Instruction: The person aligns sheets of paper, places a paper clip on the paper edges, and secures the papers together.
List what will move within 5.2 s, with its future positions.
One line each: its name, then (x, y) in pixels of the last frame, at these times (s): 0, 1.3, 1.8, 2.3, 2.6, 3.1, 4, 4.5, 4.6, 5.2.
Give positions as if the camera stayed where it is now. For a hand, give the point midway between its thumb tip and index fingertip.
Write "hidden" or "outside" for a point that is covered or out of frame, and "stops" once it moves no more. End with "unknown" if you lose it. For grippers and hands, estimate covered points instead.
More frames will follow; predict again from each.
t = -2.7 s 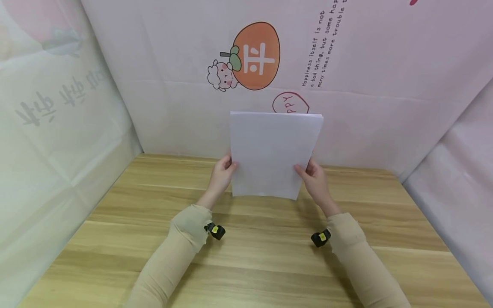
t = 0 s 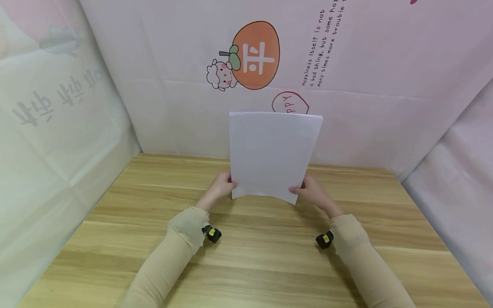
left hand: (243, 180) (245, 182) (244, 179) (247, 169) (249, 162) (250, 155) (250, 150) (248, 150) (248, 149) (248, 144)
right hand: (293, 183) (295, 183) (292, 180) (296, 168) (299, 163) (300, 157) (301, 152) (300, 152) (300, 153) (304, 146)

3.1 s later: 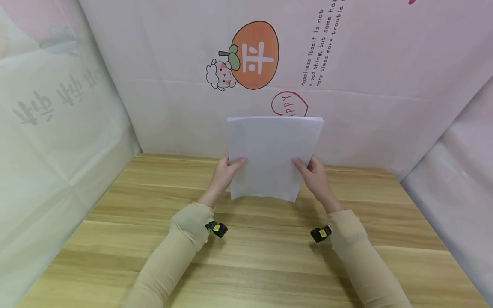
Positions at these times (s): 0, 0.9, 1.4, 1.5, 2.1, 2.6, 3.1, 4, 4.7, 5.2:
left hand: (249, 155) (249, 149) (248, 149) (248, 149) (248, 143) (247, 137) (245, 131) (244, 128) (244, 127) (244, 123)
right hand: (299, 157) (300, 151) (299, 152) (299, 152) (303, 145) (307, 138) (310, 131) (314, 126) stops

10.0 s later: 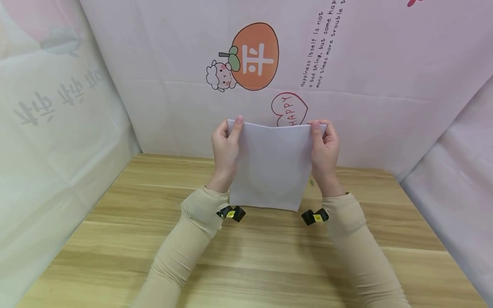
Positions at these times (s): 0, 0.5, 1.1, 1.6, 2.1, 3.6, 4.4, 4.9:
left hand: (245, 125) (246, 127) (247, 134) (248, 145) (248, 156) (248, 162) (245, 170) (244, 177)
right hand: (318, 122) (317, 125) (313, 134) (306, 147) (300, 161) (301, 163) (297, 173) (295, 183)

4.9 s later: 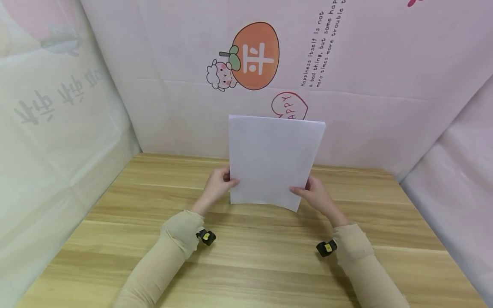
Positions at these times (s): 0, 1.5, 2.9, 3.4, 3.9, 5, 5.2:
left hand: (244, 176) (242, 182) (243, 183) (247, 169) (248, 147) (249, 123) (249, 123)
right hand: (295, 183) (296, 189) (293, 188) (295, 173) (303, 154) (311, 127) (311, 125)

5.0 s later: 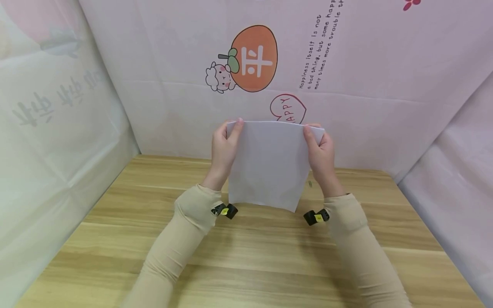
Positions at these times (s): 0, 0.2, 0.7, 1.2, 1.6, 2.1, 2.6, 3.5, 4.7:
left hand: (248, 125) (248, 124) (246, 124) (245, 127) (241, 127) (237, 127) (236, 128) stops
right hand: (309, 128) (309, 127) (308, 125) (313, 129) (316, 130) (318, 133) (321, 138) (320, 152) (312, 165)

